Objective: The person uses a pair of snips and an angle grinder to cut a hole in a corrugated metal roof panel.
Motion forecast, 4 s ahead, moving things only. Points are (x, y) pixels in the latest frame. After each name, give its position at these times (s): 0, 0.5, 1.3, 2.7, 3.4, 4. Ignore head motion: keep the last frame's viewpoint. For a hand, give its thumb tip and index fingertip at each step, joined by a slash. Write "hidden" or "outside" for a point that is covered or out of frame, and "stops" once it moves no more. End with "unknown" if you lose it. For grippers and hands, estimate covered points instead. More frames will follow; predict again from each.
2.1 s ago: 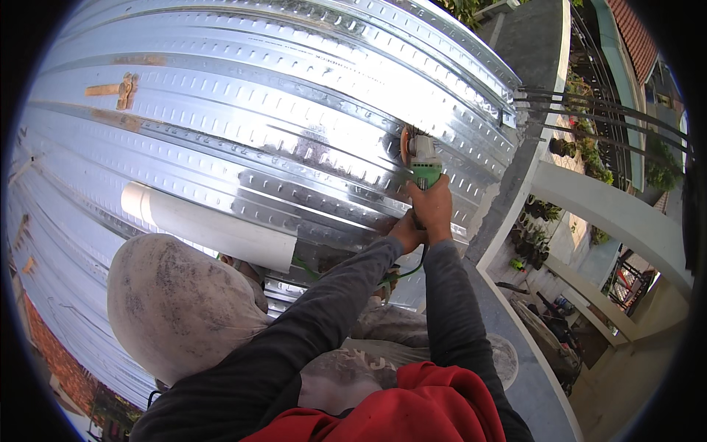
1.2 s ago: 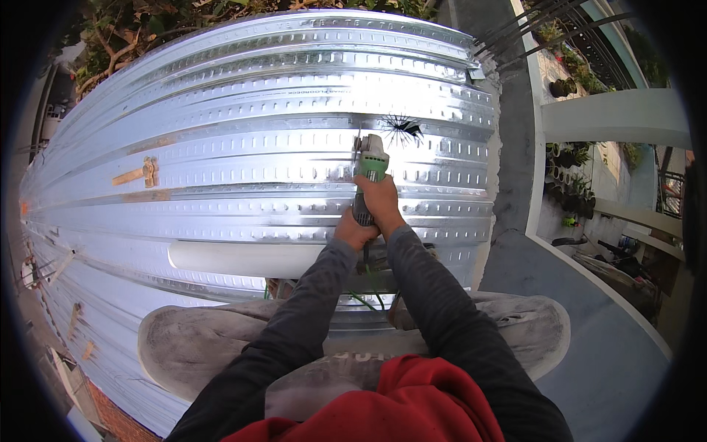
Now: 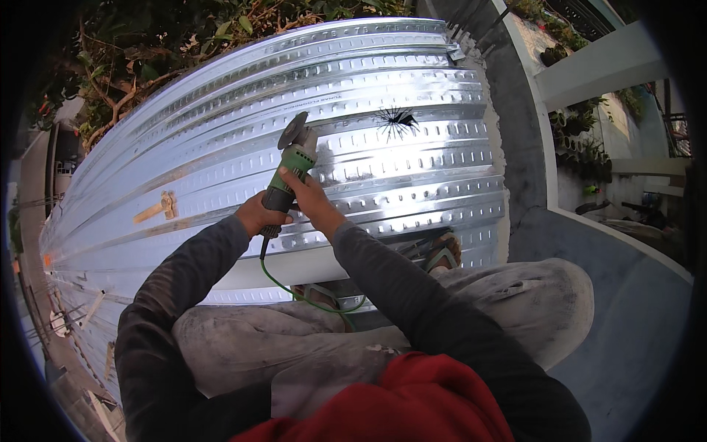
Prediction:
green angle grinder: (291, 171) (238, 206) (238, 182) (247, 175) stops
long-handled metal snips: (413, 250) (401, 254) (395, 209) (395, 151) (399, 154) (394, 147)
left hand: (291, 221)/(286, 203) (248, 248)/(231, 232) (228, 218)/(216, 190) (237, 202)/(232, 176) stops
right hand: (281, 176)/(285, 182) (416, 260)/(411, 247) (396, 214)/(394, 221) (393, 148)/(387, 158) (400, 153)/(395, 157) (395, 148)/(388, 152)

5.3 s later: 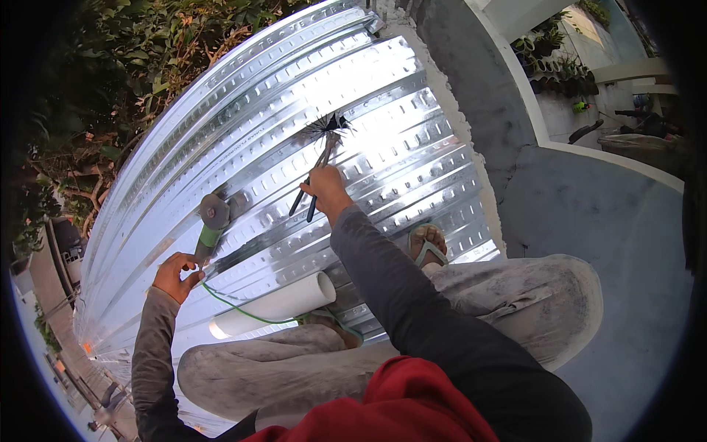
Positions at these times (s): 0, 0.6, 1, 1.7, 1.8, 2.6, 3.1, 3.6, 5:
long-handled metal snips: (319, 171) (313, 166) (320, 163) (343, 147) (337, 153) (335, 177) (340, 153) (278, 212) hidden
left hand: (203, 278)/(195, 263) (290, 195)/(290, 199) (292, 190)/(293, 195) (319, 177)/(312, 181) (327, 180)/(318, 183) (340, 195)/(332, 193) (344, 190)/(334, 184) (334, 227)/(324, 224) outside
right hand: (309, 170)/(308, 171) (305, 162)/(304, 168) (314, 160)/(311, 164) (331, 147)/(323, 152) (331, 145)/(327, 155) (347, 144)/(338, 156) (346, 128)/(339, 136) (271, 217)/(269, 214) (304, 245)/(295, 235)

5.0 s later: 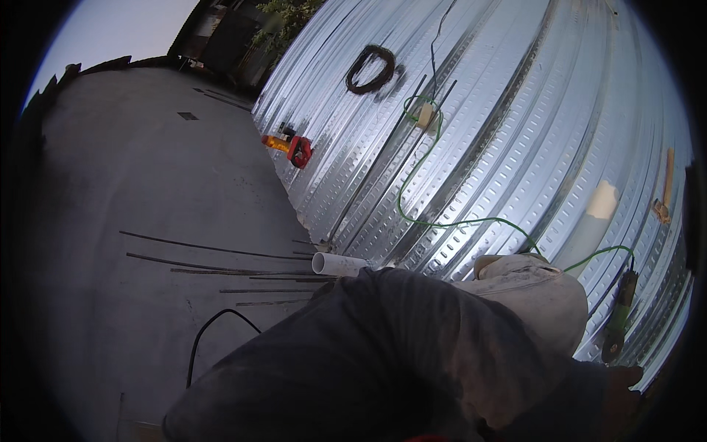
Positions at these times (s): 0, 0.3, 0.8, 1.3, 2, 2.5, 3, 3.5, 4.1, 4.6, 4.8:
long-handled metal snips: hidden hidden hidden hidden (561, 327) (557, 326) (558, 328) (559, 332) (467, 403) (480, 402) (510, 397)
right hand: (547, 335)/(554, 339) (550, 345)/(557, 348) (549, 344)/(557, 348) (554, 348)/(564, 350) (549, 336)/(554, 340) (547, 335)/(554, 340) (548, 335)/(555, 339) (549, 339)/(557, 342) (478, 414)/(485, 408) (478, 403)/(486, 395) (509, 397)/(516, 390)

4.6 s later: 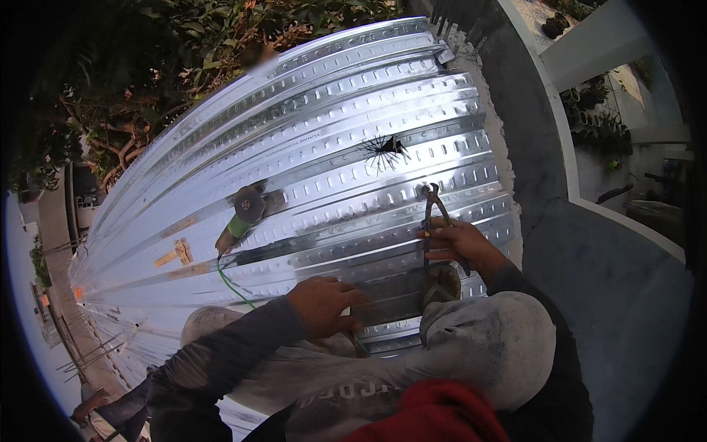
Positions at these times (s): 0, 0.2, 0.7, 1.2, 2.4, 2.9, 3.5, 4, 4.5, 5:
long-handled metal snips: (435, 221) (396, 202) (378, 180) (392, 184) (398, 215) (396, 194) (391, 182) (385, 179) (392, 181) (407, 166)
left hand: (357, 324)/(364, 298) (354, 265)/(352, 245) (355, 215)/(351, 202) (384, 215)/(378, 210) (395, 232)/(388, 235) (363, 370)/(367, 334) (368, 364)/(377, 331) (357, 357)/(363, 324) (359, 354)/(364, 321) (364, 348)/(368, 317)
right hand: (436, 228)/(427, 223) (396, 208)/(387, 204) (375, 184)/(367, 181) (383, 177)/(381, 184) (406, 230)/(398, 222) (395, 201)/(391, 200) (387, 183)/(384, 189) (386, 179)/(382, 174) (389, 190)/(386, 176) (407, 166)/(406, 166)

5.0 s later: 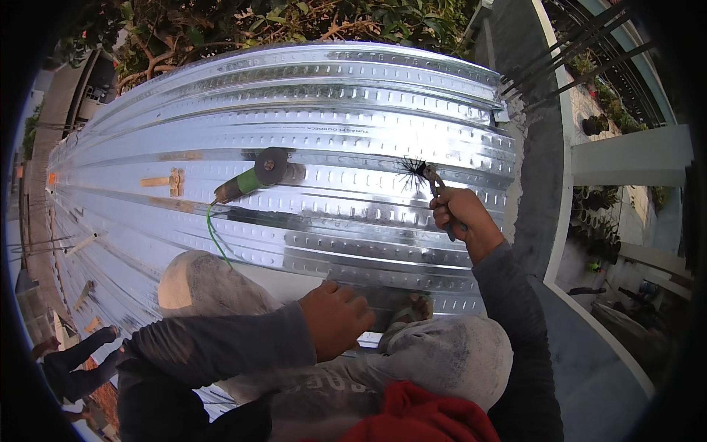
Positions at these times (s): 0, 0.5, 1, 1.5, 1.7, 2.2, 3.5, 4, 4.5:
long-handled metal snips: (440, 199) (413, 217) (423, 212) (428, 198) (430, 196) (434, 196) (419, 198) (425, 197) (425, 187)
left hand: (350, 347)/(365, 319) (343, 341)/(361, 313) (370, 320)/(377, 294) (356, 333)/(357, 322) (350, 321)/(348, 310) (343, 325)/(349, 307) (364, 366)/(378, 359) (366, 371)/(386, 360) (360, 373)/(379, 364)
right hand: (439, 199)/(439, 199) (416, 227)/(416, 219) (423, 220)/(420, 213) (415, 217)/(438, 194) (416, 217)/(440, 195) (426, 217)/(444, 193) (412, 213)/(420, 208) (429, 212)/(438, 209) (416, 210)/(419, 214)

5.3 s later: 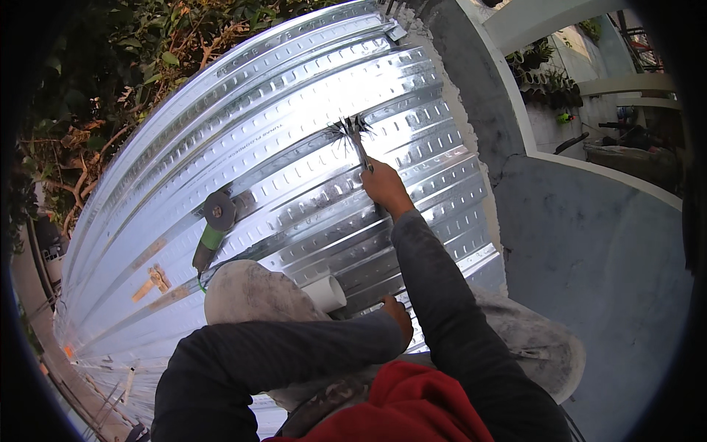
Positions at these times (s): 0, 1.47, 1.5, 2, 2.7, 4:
left hand: (399, 335)/(395, 331) (405, 332)/(413, 315) (406, 334)/(415, 317) (402, 335)/(399, 326) (400, 335)/(408, 318) (405, 336)/(407, 323)
right hand: (366, 172)/(364, 167) (363, 163)/(357, 168) (363, 170)/(359, 174) (374, 172)/(374, 153) (365, 172)/(370, 175) (368, 176)/(375, 159)

